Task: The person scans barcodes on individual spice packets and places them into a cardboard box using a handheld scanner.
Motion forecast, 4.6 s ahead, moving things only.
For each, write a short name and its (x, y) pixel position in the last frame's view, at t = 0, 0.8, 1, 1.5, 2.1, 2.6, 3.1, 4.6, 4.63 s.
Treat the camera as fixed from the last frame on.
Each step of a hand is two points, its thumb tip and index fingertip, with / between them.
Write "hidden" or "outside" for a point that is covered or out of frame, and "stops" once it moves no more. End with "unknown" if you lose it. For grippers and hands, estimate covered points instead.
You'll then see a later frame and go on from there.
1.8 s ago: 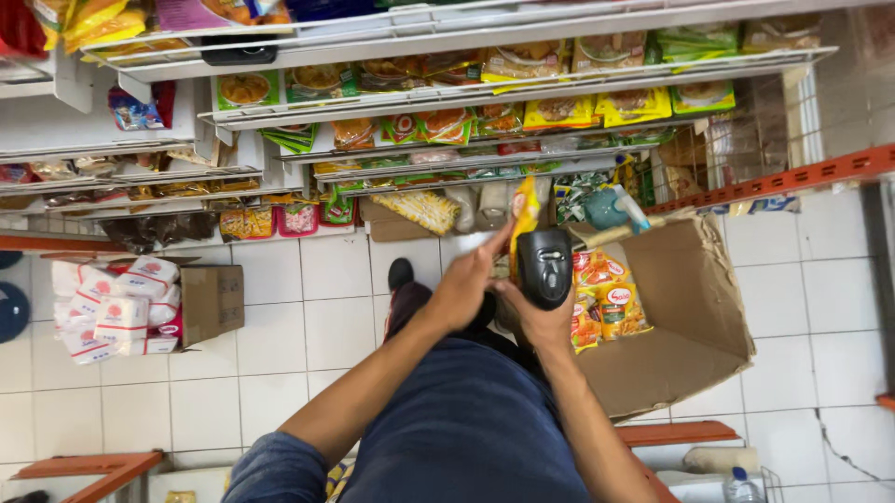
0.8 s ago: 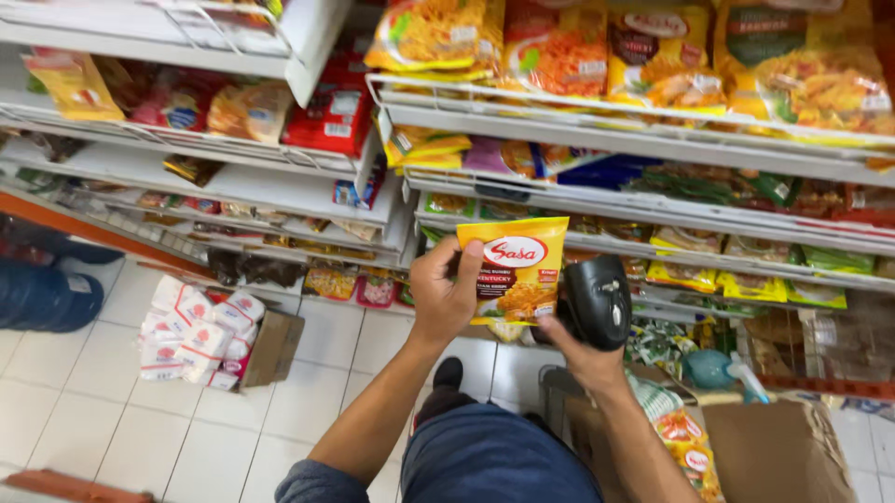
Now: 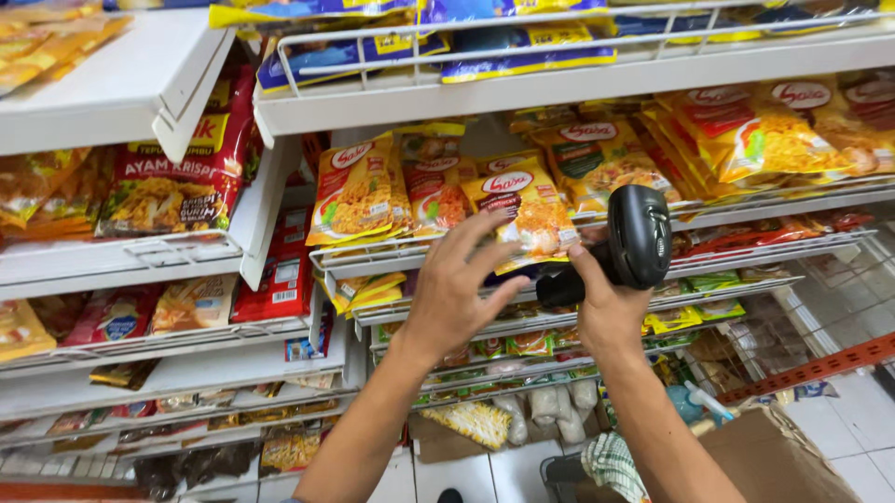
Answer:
black handheld barcode scanner: (636, 238) (564, 219) (614, 235) (707, 467) outside outside (622, 501) outside outside
small yellow Sasa Kentucky packet: (520, 210) (502, 182) (502, 182) hidden hidden hidden hidden hidden hidden
left hand: (523, 276)/(521, 239) (511, 250)/(500, 210) (531, 252)/(528, 220) (678, 452)/(692, 443) outside outside outside outside outside
right hand: (574, 250)/(597, 231) (542, 249)/(552, 227) (570, 255)/(583, 223) (674, 461)/(685, 452) outside outside outside/(628, 492) outside outside

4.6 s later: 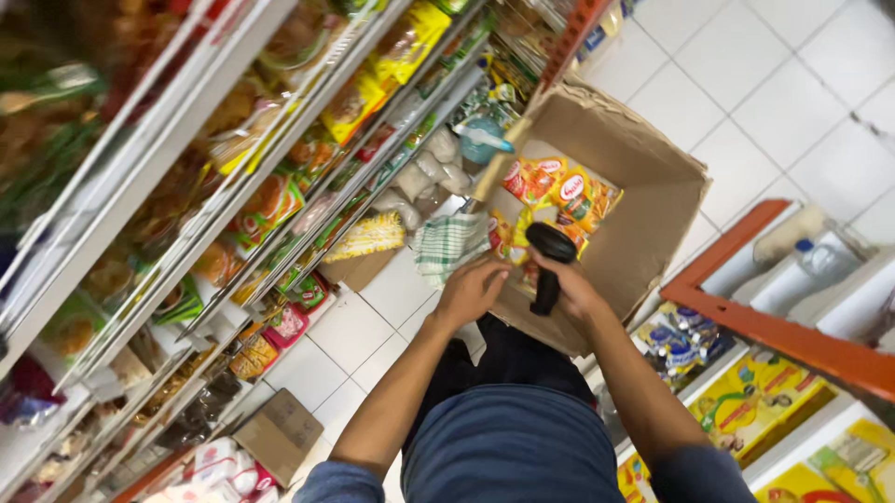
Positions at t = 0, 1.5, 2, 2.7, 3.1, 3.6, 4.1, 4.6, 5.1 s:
black handheld barcode scanner: (551, 247) (334, 457) (328, 466) outside outside (339, 442) (318, 421) (310, 329) (209, 250)
small yellow and red Sasa Serbaguna packet: (523, 235) outside outside outside outside outside (261, 487) (230, 406) (68, 347)
left hand: (502, 276)/(505, 268) outside outside/(264, 498) outside outside outside (242, 473)/(251, 457) (211, 398)/(206, 388) (124, 393)/(49, 368)
right hand: (536, 256)/(530, 251) (332, 496)/(315, 460) (325, 495)/(322, 480) outside outside (331, 480)/(329, 458) (322, 468)/(312, 436) (314, 377)/(306, 343) (206, 313)/(189, 278)

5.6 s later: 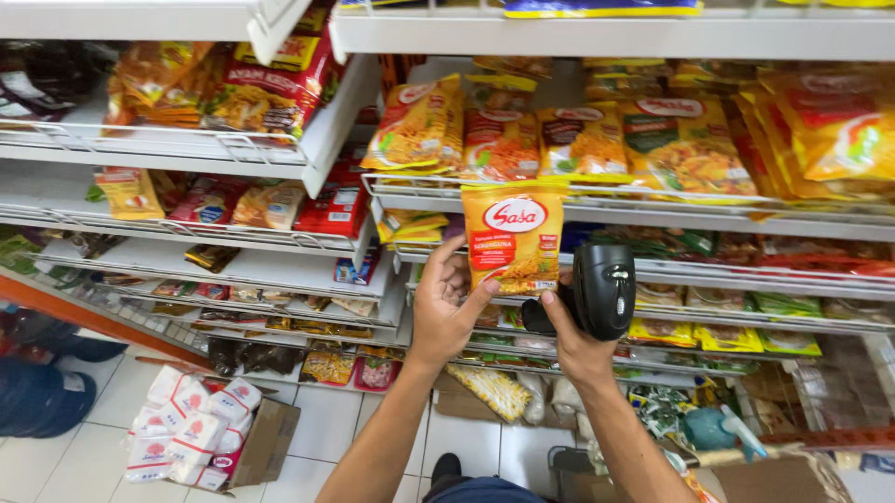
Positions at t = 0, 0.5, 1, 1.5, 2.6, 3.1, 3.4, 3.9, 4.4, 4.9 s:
black handheld barcode scanner: (603, 291) (533, 219) (453, 187) (474, 190) (509, 202) (618, 389) outside outside outside outside
small yellow and red Sasa Serbaguna packet: (513, 238) (432, 156) (381, 130) (402, 137) (398, 116) hidden hidden hidden hidden hidden
left hand: (493, 283)/(466, 236) (401, 217)/(380, 182) (358, 168)/(354, 152) (373, 166)/(360, 138) (390, 189)/(376, 174) (585, 386)/(587, 376) (616, 481)/(620, 480) outside/(616, 499) outside outside/(635, 502)
right hand: (546, 295)/(566, 275) (475, 234)/(498, 208) (417, 220)/(429, 206) (435, 220)/(443, 206) (462, 216)/(480, 197) (585, 386)/(596, 380) outside outside outside/(601, 497) outside/(621, 496)

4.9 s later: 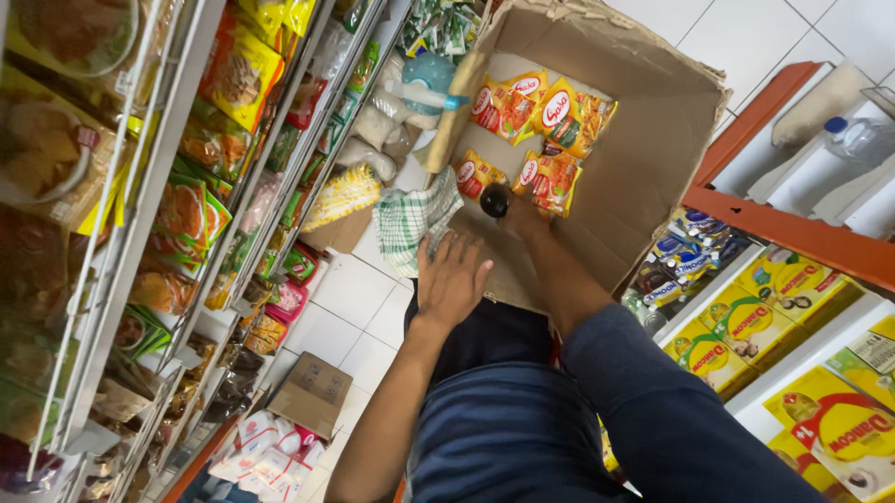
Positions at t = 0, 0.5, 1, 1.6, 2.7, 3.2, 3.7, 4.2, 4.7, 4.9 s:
black handheld barcode scanner: (496, 200) (500, 179) (532, 240) (466, 219) (537, 176) (526, 154) (525, 145) (577, 152) (561, 196) (511, 211)
small yellow Sasa seasoning packet: hidden hidden (482, 245) (415, 267) (492, 171) (492, 171) (492, 171) (492, 171) (492, 171) hidden
large yellow and green Sasa Bakwan packet: (573, 119) (573, 119) (573, 119) (573, 119) (573, 119) (573, 119) (577, 116) (536, 167) (497, 257) (454, 281)
left hand: (488, 263)/(477, 238) (490, 262)/(479, 241) (496, 280)/(464, 214) (395, 295)/(358, 273) (483, 233)/(490, 200) (526, 215)/(550, 156) (533, 209)/(507, 160) (508, 193)/(490, 156) (484, 268)/(485, 242) (461, 292)/(454, 254)
right hand: (490, 221)/(498, 175) (490, 199)/(514, 188) (537, 275)/(525, 251) (459, 251)/(445, 234) (525, 193)/(541, 184) (529, 173)/(539, 138) (525, 167)/(539, 137) (557, 168)/(558, 169) (536, 229)/(533, 209) (485, 258)/(490, 224)

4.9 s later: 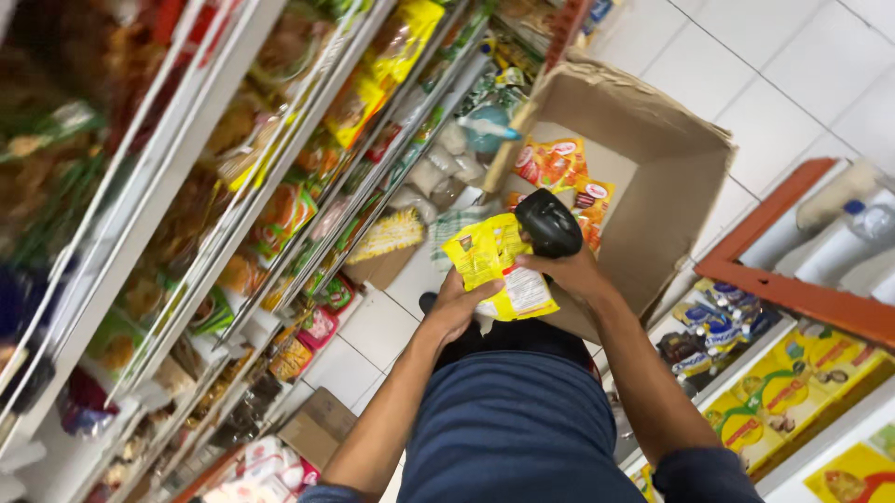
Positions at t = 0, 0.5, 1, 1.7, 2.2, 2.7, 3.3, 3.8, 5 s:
black handheld barcode scanner: (548, 224) (464, 225) (465, 219) (398, 234) (467, 222) (461, 245) (461, 234) (466, 232) (372, 298)
large yellow and green Sasa Bakwan packet: (499, 267) (401, 297) (363, 301) (373, 291) (333, 315) (382, 314) (358, 314) (371, 311) (298, 376)
green and white checked cloth: (454, 231) (454, 231) (447, 243) (401, 270) (446, 251) (471, 301) (441, 284) (394, 262) (394, 262)
left hand: (501, 285)/(496, 255) (407, 298)/(406, 280) (351, 305)/(369, 283) (391, 288)/(415, 279) (325, 310)/(350, 282) (370, 287)/(384, 271) (349, 295)/(363, 272) (394, 305)/(378, 284) (339, 364)/(324, 337)
right hand: (523, 263)/(529, 234) (452, 253)/(460, 243) (457, 254)/(454, 226) (389, 273)/(390, 252) (450, 265)/(453, 241) (465, 287)/(455, 278) (454, 274)/(455, 248) (459, 262)/(463, 246) (368, 347)/(364, 318)

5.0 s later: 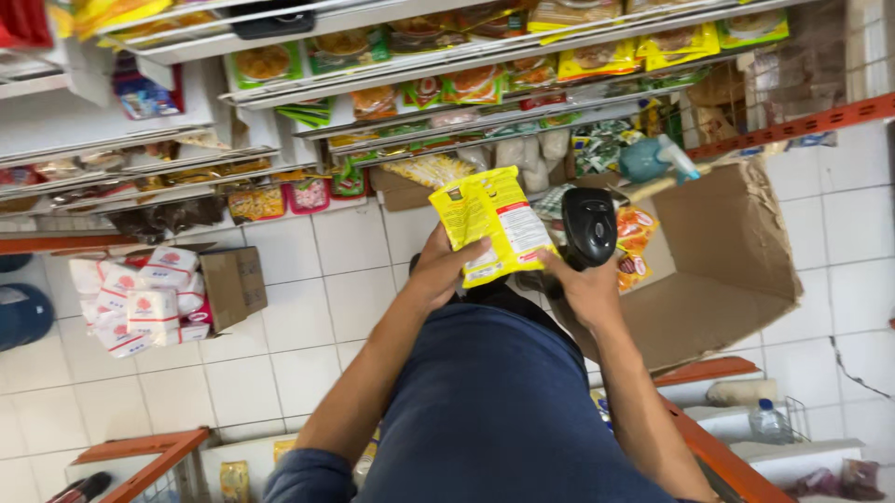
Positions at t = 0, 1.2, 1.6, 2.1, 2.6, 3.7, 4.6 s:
black handheld barcode scanner: (589, 226) (505, 242) (525, 208) (535, 203) (543, 175) outside outside
large yellow and green Sasa Bakwan packet: (494, 226) (434, 202) (461, 193) (455, 207) (426, 180) outside outside
left hand: (489, 245)/(482, 214) (447, 237)/(434, 203) (453, 266)/(445, 195) (420, 204)/(431, 185) (393, 180)/(405, 160) outside outside
right hand: (539, 256)/(555, 233) (466, 267)/(486, 242) (473, 239)/(491, 201) (503, 227)/(487, 208) (476, 192)/(507, 168) outside outside

